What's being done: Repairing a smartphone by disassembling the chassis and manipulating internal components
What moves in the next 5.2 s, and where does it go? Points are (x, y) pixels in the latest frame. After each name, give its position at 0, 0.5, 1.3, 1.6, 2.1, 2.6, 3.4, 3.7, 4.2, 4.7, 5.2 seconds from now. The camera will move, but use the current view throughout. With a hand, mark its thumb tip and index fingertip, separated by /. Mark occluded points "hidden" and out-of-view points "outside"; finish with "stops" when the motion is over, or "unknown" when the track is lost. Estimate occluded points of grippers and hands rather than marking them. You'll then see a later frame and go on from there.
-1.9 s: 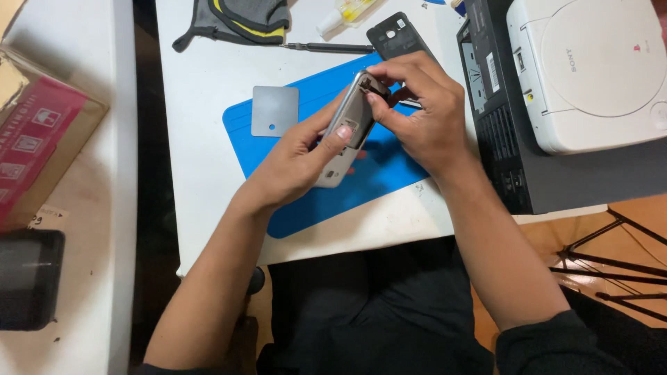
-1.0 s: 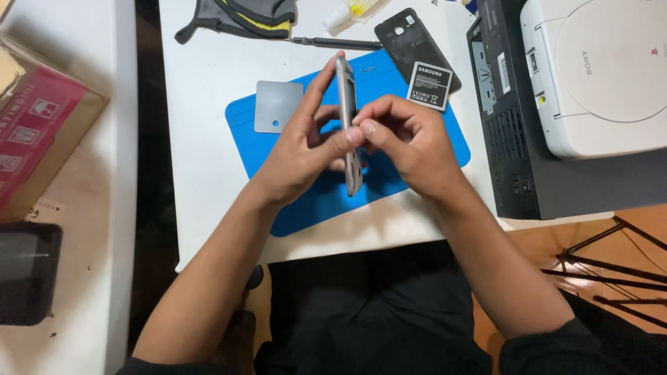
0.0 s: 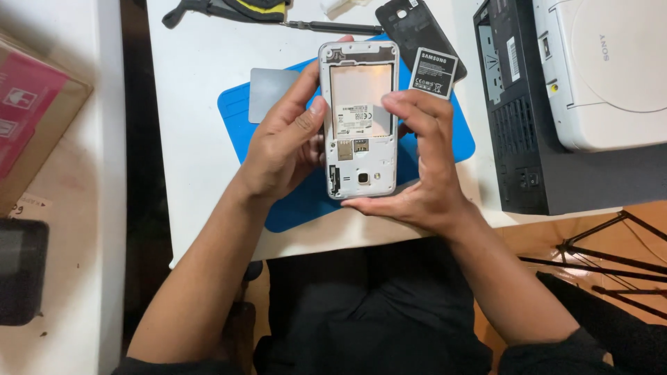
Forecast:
silver smartphone with back cover removed: (360, 119) (366, 119) (365, 118) (368, 119) (379, 140) (373, 135) stops
thin metal-tipped pry tool: hidden hidden hidden hidden (312, 134) (311, 161) (344, 184) (347, 182) stops
left hand: (326, 101)/(342, 48) (326, 104)/(350, 61) (329, 101)/(327, 34) (333, 102)/(319, 35) (300, 128)/(320, 125) (302, 163)/(312, 153) (343, 193)/(345, 180) (352, 187)/(338, 193) (349, 184)/(343, 186) (354, 189)/(354, 182) (346, 187)/(346, 180)
right hand: (341, 204)/(392, 104) (343, 209)/(402, 100) (363, 216)/(392, 127) (365, 212)/(391, 123) (370, 203)/(393, 158) (367, 195)/(368, 150) (367, 187)/(360, 150) (363, 188)/(364, 134) stops

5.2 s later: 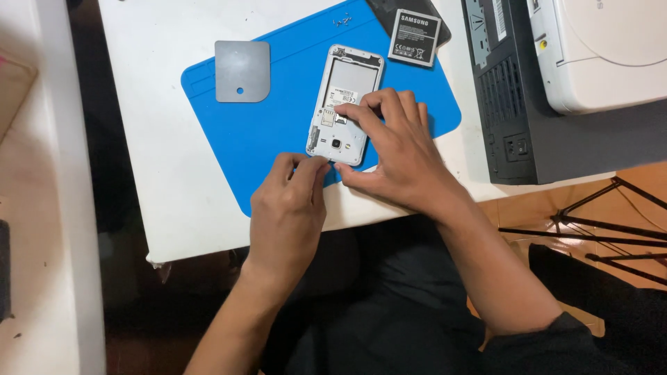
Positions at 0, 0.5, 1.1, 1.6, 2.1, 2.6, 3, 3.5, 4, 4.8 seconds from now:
silver smartphone with back cover removed: (345, 105) (346, 105) (344, 102) (332, 112) (334, 113) (335, 111) (336, 111) (346, 118) (339, 126) (336, 128)
thin metal-tipped pry tool: (327, 164) hidden hidden (283, 148) (284, 145) (285, 142) (291, 135) (251, 124) (269, 132) (277, 131)
left hand: (323, 166)/(322, 159) (321, 162)/(323, 160) (319, 164)/(315, 153) (276, 147)/(273, 144) (270, 146)/(277, 149) (281, 139)/(276, 144) (284, 135)/(283, 140) (255, 137)/(264, 124) (273, 135)/(272, 125) (260, 142)/(270, 136)
right hand: (340, 168)/(338, 112) (340, 166)/(339, 113) (345, 166)/(337, 94) (310, 173)/(316, 97) (306, 179)/(283, 112) (303, 175)/(287, 109) (301, 171)/(287, 107) (329, 160)/(322, 76) (316, 154)/(331, 71) (333, 168)/(331, 85)

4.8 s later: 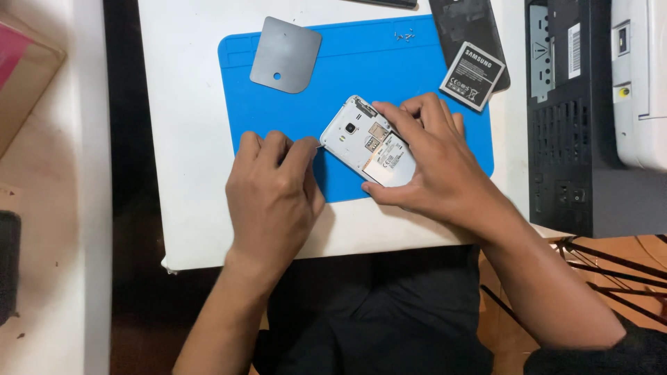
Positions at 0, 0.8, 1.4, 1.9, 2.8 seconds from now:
silver smartphone with back cover removed: (375, 149) (374, 150) (372, 138) (417, 124) (399, 131)
thin metal-tipped pry tool: (316, 148) (318, 154) (314, 148) (314, 132) (332, 181)
left hand: (297, 158)/(308, 153) (314, 155)/(316, 156) (313, 151)/(317, 146) (310, 152)/(318, 135) (336, 183)/(348, 163)
right hand: (366, 190)/(376, 104) (366, 189)/(372, 106) (361, 181)/(381, 90) (397, 127)/(405, 100) (391, 130)/(418, 76)

